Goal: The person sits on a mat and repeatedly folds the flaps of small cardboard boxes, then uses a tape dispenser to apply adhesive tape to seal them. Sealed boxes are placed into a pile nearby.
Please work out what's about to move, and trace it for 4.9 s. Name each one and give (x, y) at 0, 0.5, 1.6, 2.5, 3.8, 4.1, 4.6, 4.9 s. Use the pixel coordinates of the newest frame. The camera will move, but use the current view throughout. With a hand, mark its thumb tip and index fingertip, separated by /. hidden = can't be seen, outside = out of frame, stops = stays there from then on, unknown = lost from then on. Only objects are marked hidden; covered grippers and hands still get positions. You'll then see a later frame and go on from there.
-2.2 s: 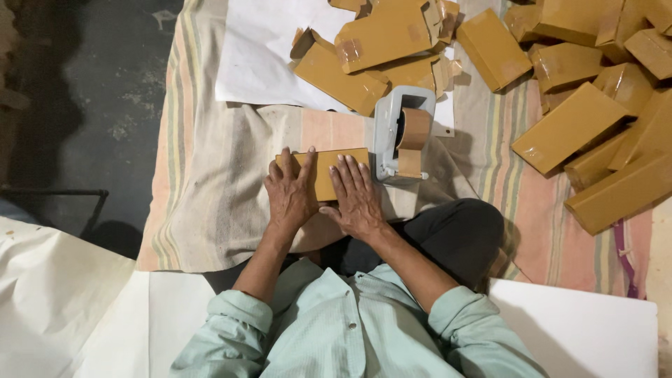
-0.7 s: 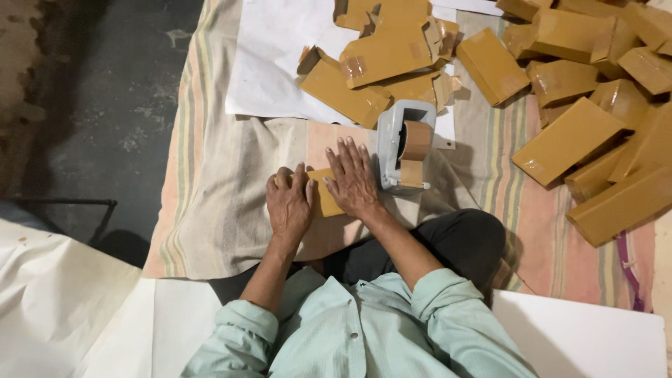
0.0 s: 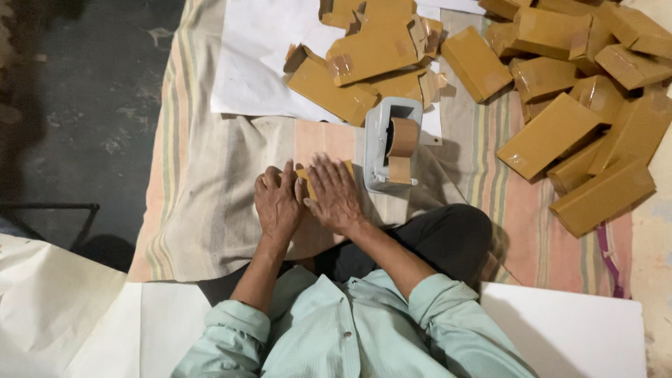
sealed brown cardboard box: (313, 189) (320, 190) (510, 121) stops
brown cardboard box with end flaps: (330, 88) (330, 88) (330, 88) (330, 88) (314, 89) (299, 125) (351, 211) (343, 243)
left hand: (301, 181)/(290, 163) (313, 228)/(294, 166) (322, 252)/(297, 197) (309, 173)/(303, 173) (309, 101)/(307, 104) (280, 147)/(281, 140) (298, 198)/(304, 212) (311, 178)/(300, 158)
right hand: (307, 201)/(312, 164) (336, 230)/(330, 207) (559, 176)/(536, 170) (366, 250)/(356, 249) (337, 240)/(335, 200) (326, 231)/(337, 189) (362, 201)/(359, 187) (351, 194)/(352, 174)

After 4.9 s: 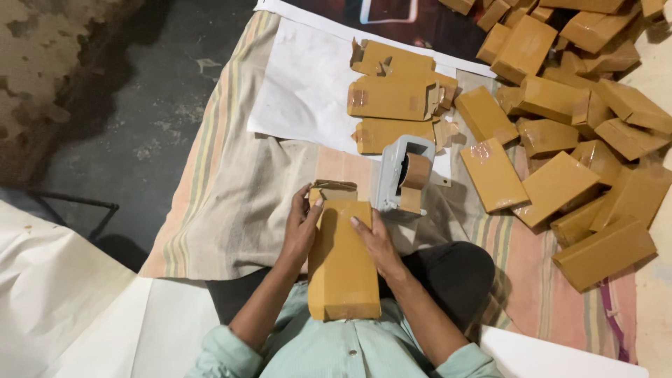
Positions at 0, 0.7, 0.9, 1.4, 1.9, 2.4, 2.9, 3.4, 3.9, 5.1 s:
brown cardboard box with end flaps: (343, 255) (354, 251) (357, 254) (358, 257) (356, 260) (358, 258) (363, 257) (353, 262) (357, 258) (360, 262)
left hand: (320, 199)/(311, 184) (345, 210)/(325, 192) (343, 204)/(341, 204) (342, 204)/(346, 207) (353, 210)/(348, 209) (359, 214)/(352, 208) (357, 216)/(353, 209) (349, 220)/(345, 218) (361, 221)/(356, 211) (387, 243)/(390, 225)
right hand: (353, 219)/(355, 203) (356, 225)/(369, 193) (363, 224)/(373, 206) (389, 200)/(375, 199) (369, 218)/(368, 209) (378, 232)/(386, 205) (376, 232)/(386, 210) (357, 237)/(379, 208) (376, 230)/(381, 209) (410, 213)/(406, 219)

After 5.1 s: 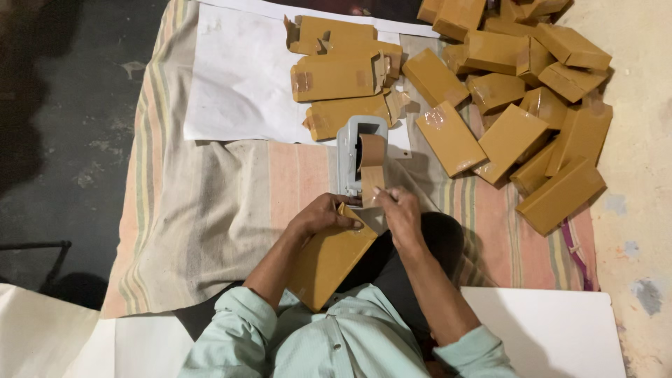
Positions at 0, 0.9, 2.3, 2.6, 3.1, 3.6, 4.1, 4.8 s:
brown cardboard box with end flaps: (330, 257) (300, 257) (291, 255) (306, 247) (309, 245) (318, 239) stops
strip of brown tape: (373, 186) (369, 209) (367, 229) (339, 243) (331, 247) (332, 250) (319, 249) (323, 246)
left hand: (358, 230)/(360, 209) (312, 215)/(309, 211) (296, 228)/(263, 193) (319, 244)/(283, 223) (318, 250)/(287, 226) (317, 258)/(318, 230) (309, 261)/(313, 228) (308, 268)/(319, 231)
right hand: (379, 193)/(376, 200) (371, 211)/(366, 213) (373, 224)/(364, 229) (344, 233)/(338, 243) (327, 232)/(328, 249) (328, 235)/(330, 248) (317, 250)/(317, 250) (325, 255)/(323, 254)

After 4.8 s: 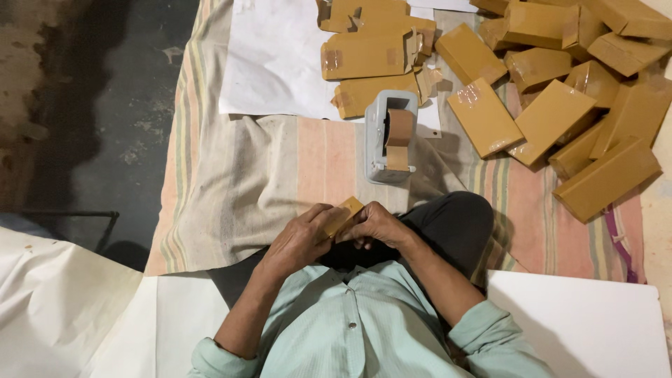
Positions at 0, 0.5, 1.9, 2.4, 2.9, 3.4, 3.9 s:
brown cardboard box with end flaps: (338, 222) (322, 222) (352, 250) (354, 257) (351, 256) (347, 254) (296, 190)
strip of brown tape: (344, 227) (330, 219) (349, 208) (352, 215) hidden hidden hidden
left hand: (328, 245)/(340, 209) (319, 231)/(326, 198) (347, 229)/(345, 205) (345, 199)/(340, 213) (344, 217)/(340, 213) (343, 228)/(327, 207) (257, 182)/(255, 182)
right hand: (346, 235)/(344, 234) (360, 201)/(341, 196) (373, 187)/(361, 201) (353, 203)/(362, 205) (349, 225)/(357, 205) (349, 232)/(350, 204) (341, 208)/(355, 176)

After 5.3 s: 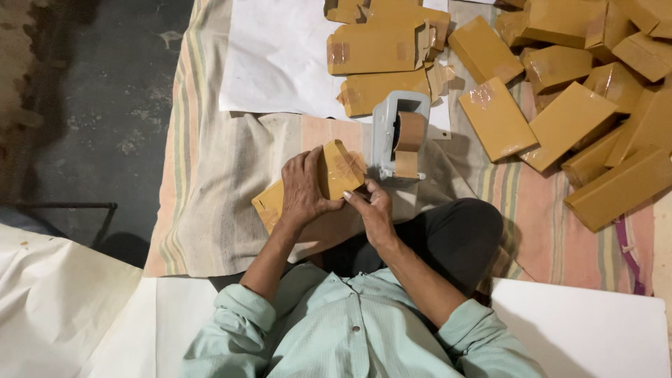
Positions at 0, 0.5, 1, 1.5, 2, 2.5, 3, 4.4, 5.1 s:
brown cardboard box with end flaps: (309, 187) (304, 195) (300, 198) (297, 200) (295, 204) (295, 205) (296, 205) (298, 206) (292, 209)
left hand: (344, 204)/(318, 148) (347, 208)/(346, 152) (344, 213)/(345, 166) (340, 210)/(335, 167) (343, 210)/(335, 164) (344, 215)/(332, 162) (345, 222)/(328, 158) (344, 227)/(338, 168) (337, 225)/(327, 184)
right hand: (346, 193)/(349, 180) (345, 198)/(350, 179) (344, 200)/(349, 178) (345, 190)/(352, 175) (344, 187)/(346, 184) (337, 187)/(339, 191) (337, 190)/(333, 191) (334, 189)/(336, 198) (324, 191)/(327, 193)

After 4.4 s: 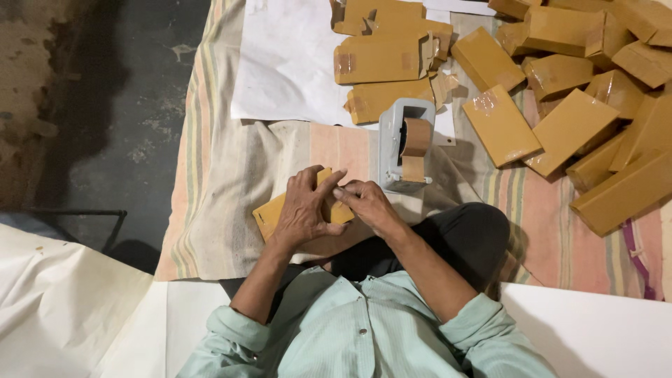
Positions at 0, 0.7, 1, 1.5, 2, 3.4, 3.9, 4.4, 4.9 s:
brown cardboard box with end flaps: (301, 208) (296, 212) (297, 205) (321, 178) (329, 172) (323, 180) stops
left hand: (347, 229)/(340, 171) (340, 227)/(330, 187) (337, 232)/(321, 164) (298, 184)/(271, 165) (312, 172)/(297, 149) (316, 162)/(315, 161) (333, 186)/(317, 151) (324, 223)/(322, 156) (328, 220)/(322, 154)
right hand: (336, 192)/(339, 201) (327, 194)/(330, 196) (325, 201)/(334, 175) (357, 177)/(366, 161) (337, 179)/(352, 147) (323, 163)/(324, 159) (328, 208)/(332, 156) (328, 211)/(333, 157) (321, 214)/(335, 157)

